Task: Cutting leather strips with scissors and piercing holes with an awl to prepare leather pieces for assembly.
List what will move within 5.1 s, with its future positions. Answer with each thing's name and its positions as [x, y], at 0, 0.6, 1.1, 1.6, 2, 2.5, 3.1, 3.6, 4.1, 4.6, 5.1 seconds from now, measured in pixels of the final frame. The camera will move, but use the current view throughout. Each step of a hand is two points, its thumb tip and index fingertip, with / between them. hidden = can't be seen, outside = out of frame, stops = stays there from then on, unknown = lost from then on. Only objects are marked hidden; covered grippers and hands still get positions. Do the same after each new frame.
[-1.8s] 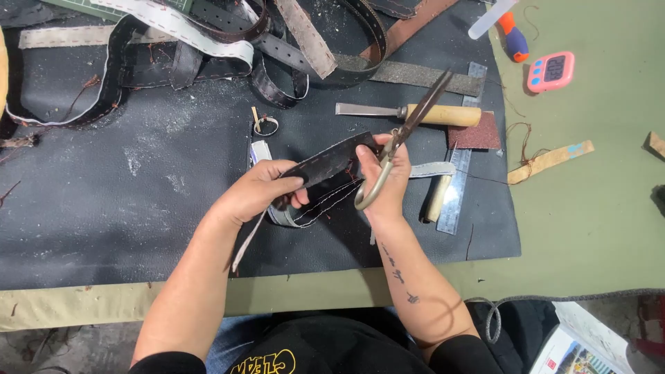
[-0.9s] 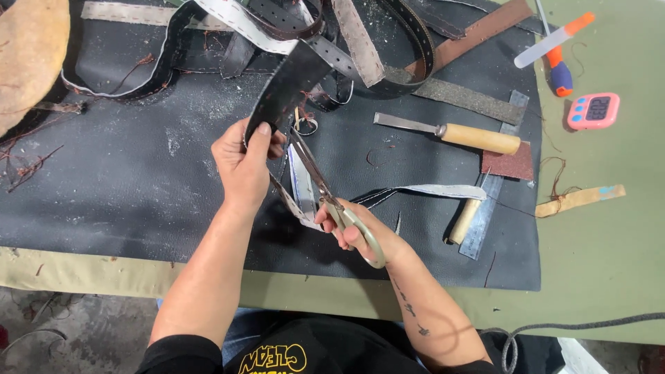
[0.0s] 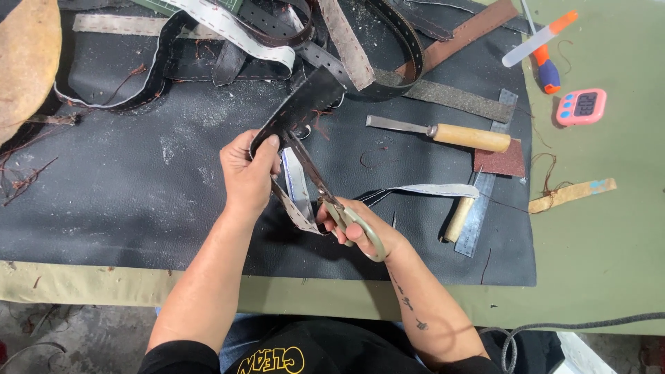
large metal scissors: [328, 198] [327, 201] [329, 201] [328, 202] [333, 191] [349, 183] [405, 176] [406, 174] [426, 174] [456, 172] [365, 195]
short black leather strip with grey backing and red stitching: [267, 133] [264, 131] [276, 136] [281, 133] [283, 138] [280, 133] [326, 168] [328, 169] [329, 168] [288, 140] [287, 129]
left hand: [271, 138]/[278, 143] [269, 136]/[273, 144] [281, 146]/[284, 157] [289, 145]/[289, 156] [291, 147]/[292, 160] [279, 142]/[283, 153] [319, 170]/[322, 178] [324, 173]/[326, 179] [323, 172]/[324, 179] [282, 145]/[288, 148] [287, 142]/[285, 139]
right hand: [357, 233]/[320, 223] [354, 233]/[320, 222] [354, 232]/[326, 226] [346, 226]/[329, 235] [353, 233]/[323, 211] [332, 205]/[336, 188] [362, 173]/[377, 173] [366, 170]/[382, 174] [386, 165]/[394, 165] [419, 157]/[430, 159] [337, 207]/[349, 190]

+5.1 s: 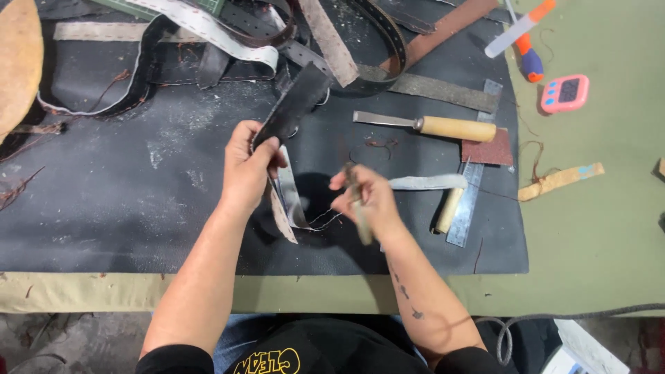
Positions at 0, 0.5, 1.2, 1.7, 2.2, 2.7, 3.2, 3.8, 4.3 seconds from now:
large metal scissors: [354, 189] [412, 159] [350, 175] [313, 197] [312, 197] [315, 196] [311, 196] [319, 195] [318, 198]
short black leather strip with grey backing and red stitching: [272, 127] [329, 183] [259, 100] [256, 107] [256, 110] [260, 110] [257, 114] [271, 117] [270, 119]
left hand: [273, 140]/[271, 137] [324, 197]/[331, 195] [254, 128]/[262, 132] [254, 130]/[257, 121] [248, 131]/[249, 120] [254, 133]/[256, 123] [251, 132]/[254, 126] [275, 140]/[277, 145] [273, 141]/[275, 148]
right hand: [327, 202]/[337, 185] [368, 163]/[386, 161] [346, 189]/[323, 204] [325, 225]/[303, 220] [327, 232]/[303, 222] [325, 235]/[306, 223] [330, 239]/[305, 223] [346, 223]/[312, 221] [330, 229]/[311, 224]

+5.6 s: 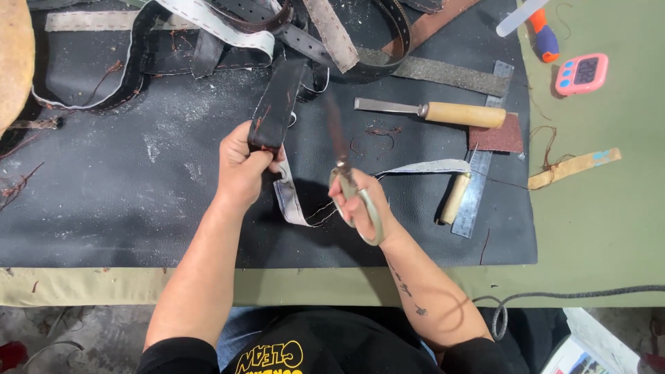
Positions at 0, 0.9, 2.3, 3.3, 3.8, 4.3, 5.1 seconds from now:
large metal scissors: [345, 175] [318, 190] [393, 161] [362, 171] [396, 158] [349, 165] [319, 191]
short black leather strip with grey backing and red stitching: [270, 123] [260, 101] [327, 147] [218, 120] [292, 155] [231, 140] [243, 142]
left hand: [275, 152]/[278, 146] [254, 125]/[260, 136] [307, 158]/[305, 176] [218, 117]/[214, 123] [320, 179]/[305, 152] [254, 127]/[263, 112] [264, 133]/[273, 130]
right hand: [349, 203]/[327, 196] [344, 228]/[316, 216] [352, 167]/[355, 163] [324, 185]/[341, 177] [356, 169]/[369, 162] [357, 187]/[322, 199] [349, 218]/[305, 213]

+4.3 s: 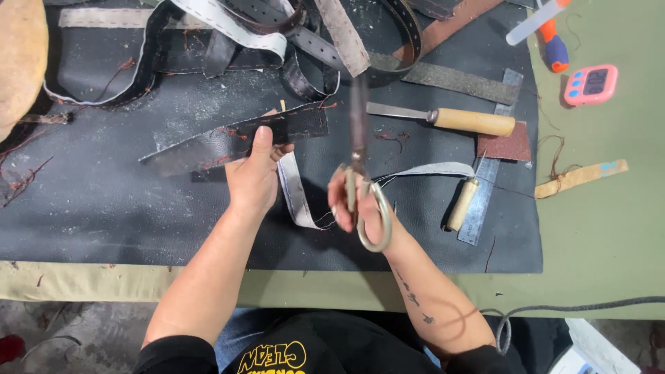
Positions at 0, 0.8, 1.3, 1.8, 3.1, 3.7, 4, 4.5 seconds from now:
large metal scissors: [359, 168] [328, 193] [327, 195] [330, 195] [410, 160] [427, 152] [402, 158] [352, 186]
short black leather strip with grey backing and red stitching: [241, 140] [252, 142] [255, 159] [259, 161] [287, 165] [301, 154] [272, 168] [262, 147]
left hand: [264, 127]/[273, 112] [273, 134]/[282, 131] [304, 148]/[300, 152] [304, 153]/[311, 166] [317, 160]/[328, 155] [315, 194]/[325, 205] [349, 197]/[351, 160] [258, 138]/[264, 146]
right hand: [366, 190]/[330, 201] [357, 221]/[312, 215] [342, 221]/[320, 227] [350, 234]/[316, 223] [360, 171]/[377, 173] [382, 156]/[397, 159] [355, 174]/[372, 171] [342, 247]/[329, 188]

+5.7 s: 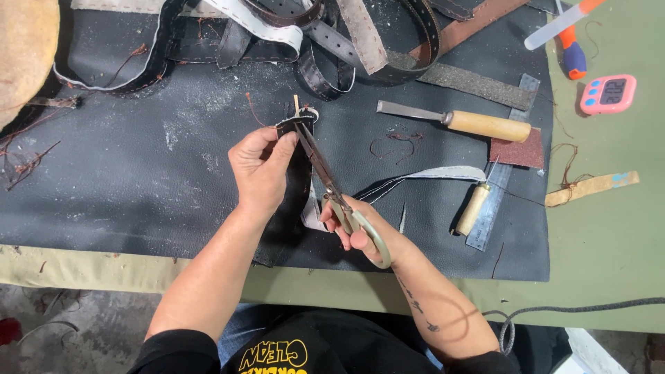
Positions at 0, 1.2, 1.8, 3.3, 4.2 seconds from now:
large metal scissors: [336, 194] [345, 191] [400, 177] [399, 162] [371, 173]
short black leather strip with grey backing and red stitching: [294, 135] [312, 151] [340, 171] [365, 173] [295, 136]
left hand: [291, 136]/[290, 136] [316, 151]/[308, 175] [342, 170]/[326, 183] [354, 181]/[353, 156] [278, 124]/[294, 129]
right hand: [362, 242]/[323, 219] [379, 231]/[332, 224] [354, 223]/[365, 188] [364, 179]/[378, 171] [382, 221]/[344, 182]

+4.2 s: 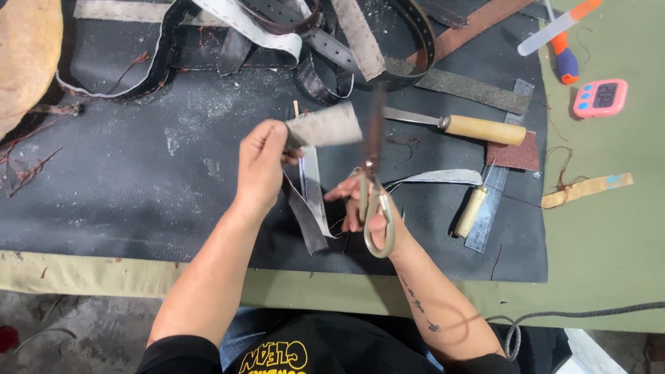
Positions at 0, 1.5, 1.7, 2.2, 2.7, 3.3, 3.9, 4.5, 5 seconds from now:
large metal scissors: [371, 177] [334, 197] [335, 195] [339, 195] [351, 187] [346, 189] [348, 190] [406, 168] [366, 180]
short black leather strip with grey backing and red stitching: [296, 140] [289, 138] [294, 138] [308, 154] [284, 131] [281, 134] [267, 127] [362, 175] [289, 149]
left hand: [279, 128]/[295, 133] [271, 126]/[287, 128] [277, 129]/[295, 131] [303, 140]/[314, 147] [268, 128]/[281, 126] [275, 127]/[281, 127] [248, 122]/[268, 130] [344, 189]/[347, 172] [283, 133]/[282, 136]
right hand: [382, 224]/[345, 185] [362, 232]/[327, 223] [362, 232]/[325, 222] [362, 233]/[332, 223] [381, 234]/[331, 209] [375, 228]/[332, 216] [382, 236]/[332, 216] [367, 181]/[374, 180] [346, 196]/[352, 184]

